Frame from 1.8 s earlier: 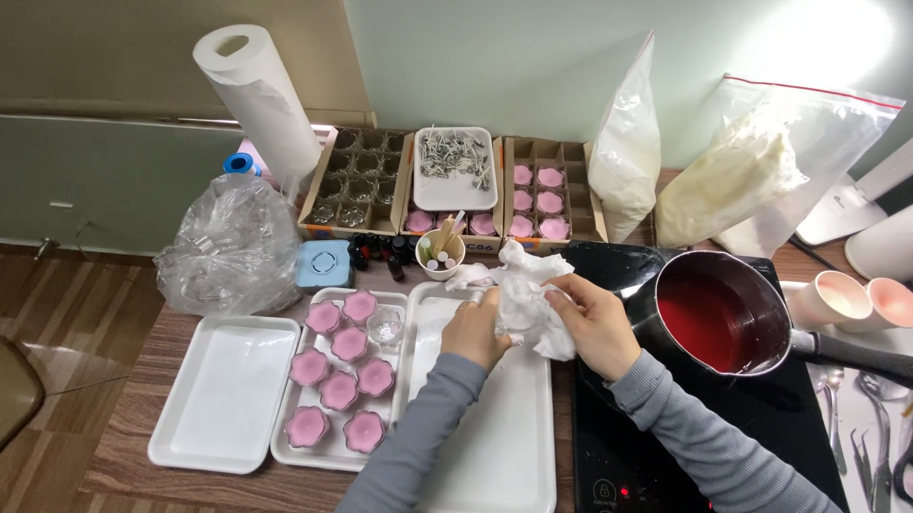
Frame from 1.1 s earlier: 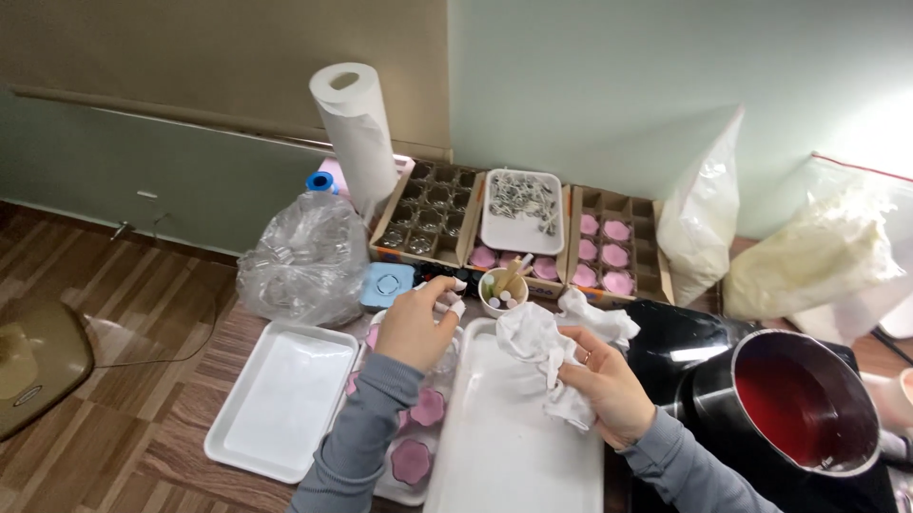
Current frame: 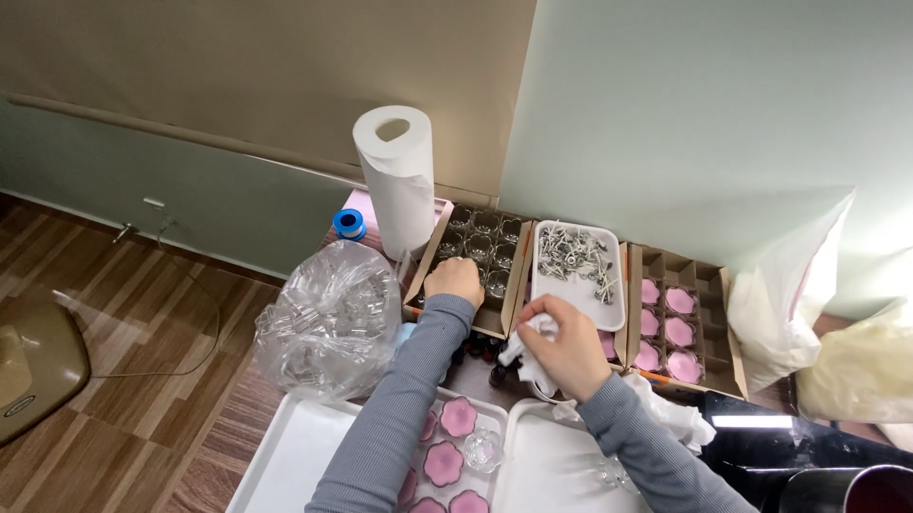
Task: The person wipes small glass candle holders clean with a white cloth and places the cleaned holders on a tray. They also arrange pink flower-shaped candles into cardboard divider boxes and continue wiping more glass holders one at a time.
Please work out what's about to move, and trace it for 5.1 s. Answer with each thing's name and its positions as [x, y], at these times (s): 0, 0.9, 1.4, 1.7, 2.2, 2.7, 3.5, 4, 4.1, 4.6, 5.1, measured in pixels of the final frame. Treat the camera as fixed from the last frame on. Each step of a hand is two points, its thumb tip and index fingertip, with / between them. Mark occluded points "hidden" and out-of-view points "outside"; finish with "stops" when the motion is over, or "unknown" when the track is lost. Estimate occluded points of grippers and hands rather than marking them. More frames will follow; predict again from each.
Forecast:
white wiping cloth: [536, 356] [503, 302] [531, 337] [568, 445] outside outside outside outside outside outside outside
small clear glass candle holder: hidden hidden [503, 283] [544, 398] outside outside outside outside outside outside outside
left hand: [475, 287]/[467, 278] [477, 273]/[478, 274] [509, 303]/[502, 290] [543, 407]/[537, 381] outside outside outside outside outside outside outside
right hand: [523, 329]/[528, 323] [502, 291]/[501, 282] [530, 313]/[531, 274] [560, 407]/[549, 372] outside outside outside outside outside outside outside

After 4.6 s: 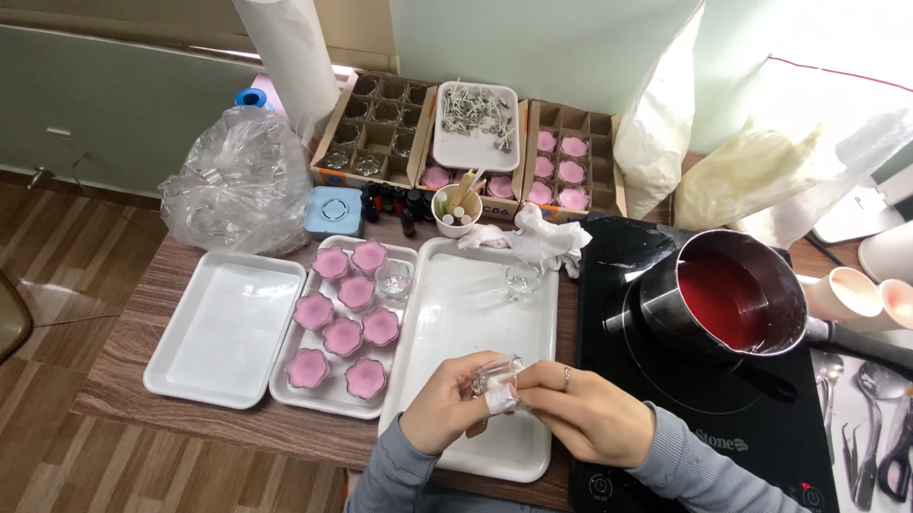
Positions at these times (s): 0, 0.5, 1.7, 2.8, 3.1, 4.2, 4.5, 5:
white wiping cloth: [525, 405] [547, 417] [539, 398] [533, 387] [560, 358] [529, 414] [529, 414] [539, 375]
left hand: [509, 392]/[520, 381] [525, 410]/[529, 371] [533, 404]/[545, 378] [529, 408]/[538, 392] [520, 395]/[520, 351] [501, 375]/[527, 383] [504, 368]/[522, 403] [517, 392]/[537, 388]
right hand: [540, 414]/[515, 398] [557, 378]/[540, 360] [538, 428]/[537, 402] [555, 386]/[531, 361] [574, 349]/[557, 333] [553, 419]/[531, 394] [556, 411]/[531, 402] [543, 396]/[530, 365]

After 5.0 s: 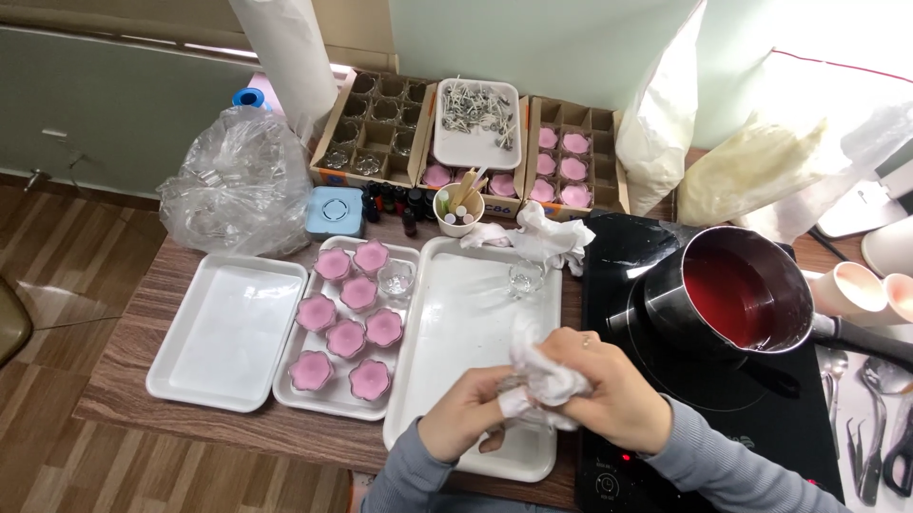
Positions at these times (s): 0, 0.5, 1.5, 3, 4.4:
white wiping cloth: [542, 378] [543, 386] [548, 417] [533, 280] [414, 110]
small clear glass candle holder: [514, 390] [509, 393] [510, 382] [490, 280] [487, 281]
left hand: [520, 394]/[539, 389] [527, 405]/[534, 406] [497, 365]/[533, 382] [487, 302]/[472, 253] [392, 131]/[394, 137]
right hand: [546, 398]/[532, 367] [555, 394]/[541, 386] [527, 421]/[535, 398] [551, 286]/[527, 271] [410, 109]/[412, 105]

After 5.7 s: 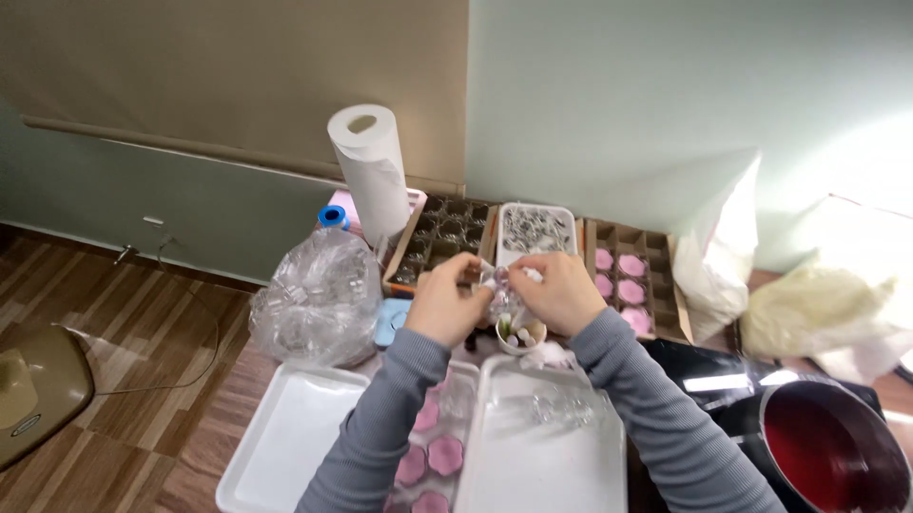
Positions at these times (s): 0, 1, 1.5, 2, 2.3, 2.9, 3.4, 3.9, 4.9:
white wiping cloth: [516, 289] outside outside outside outside outside [628, 508] outside outside
small clear glass candle holder: [492, 282] [574, 511] outside outside outside outside outside outside outside
left hand: [491, 284]/[483, 267] outside/[576, 476] outside/[591, 493] outside/[584, 497] outside outside/[578, 499] outside/[594, 510] outside outside
right hand: [514, 271]/[512, 265] outside/[600, 511] outside outside outside [656, 493]/[600, 472] outside/[625, 501] outside outside

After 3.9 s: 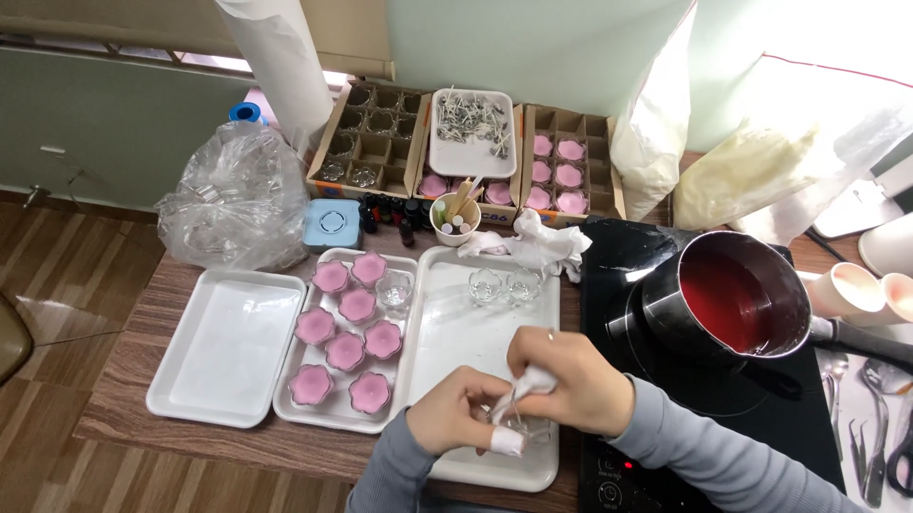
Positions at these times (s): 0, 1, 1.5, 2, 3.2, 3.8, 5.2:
white wiping cloth: [525, 389] [517, 392] [543, 379] [526, 377] [528, 349] [502, 382] [513, 323]
small clear glass candle holder: [516, 418] [491, 380] [491, 374] [497, 364] [513, 373] [526, 426] [504, 349]
left hand: [517, 450]/[526, 433] [514, 406]/[513, 369] [510, 408]/[503, 365] [519, 383]/[485, 330] [528, 398]/[503, 346] [511, 410]/[535, 404] [524, 378]/[506, 324]
right hand: [514, 415]/[519, 379] [535, 418]/[504, 383] [533, 403]/[531, 376] [514, 384]/[509, 365] [523, 361]/[519, 342] [522, 420]/[510, 382] [523, 350]/[517, 333]

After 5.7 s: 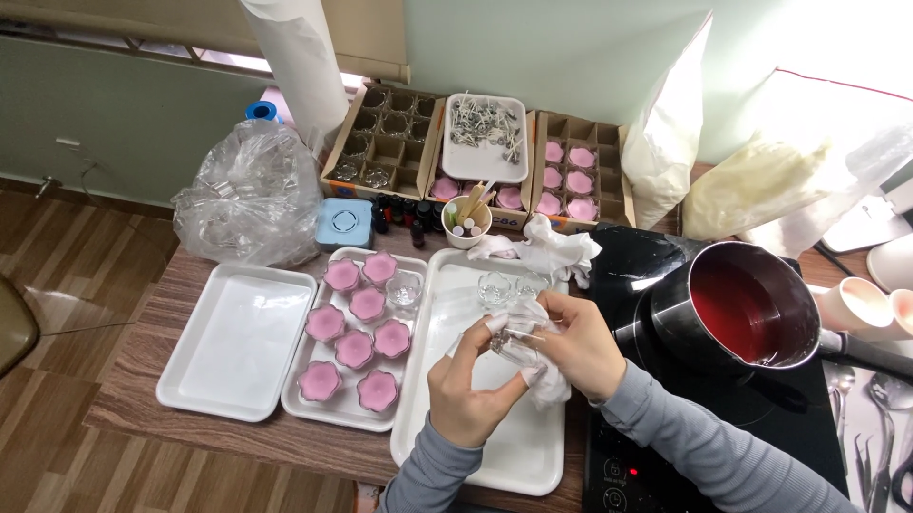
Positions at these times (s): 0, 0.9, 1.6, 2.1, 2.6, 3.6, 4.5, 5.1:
white wiping cloth: [544, 359] [500, 342] [502, 335] [548, 297] [534, 296] [453, 250] [439, 147] hidden
small clear glass candle holder: [515, 342] [476, 340] [498, 358] [456, 305] [459, 289] hidden [467, 289] [467, 289]
left hand: [534, 367]/[496, 314] [498, 347]/[481, 317] [515, 384]/[497, 337] [477, 325]/[432, 286] [465, 310]/[442, 266] [438, 265]/[431, 250] [384, 137]/[384, 129] [386, 138]/[385, 139]
right hand: [519, 332]/[516, 320] [527, 371]/[505, 332] [515, 348]/[497, 330] [548, 274]/[532, 286] [531, 264]/[520, 255] [478, 257]/[472, 239] [427, 128]/[441, 127] [425, 130]/[429, 133]

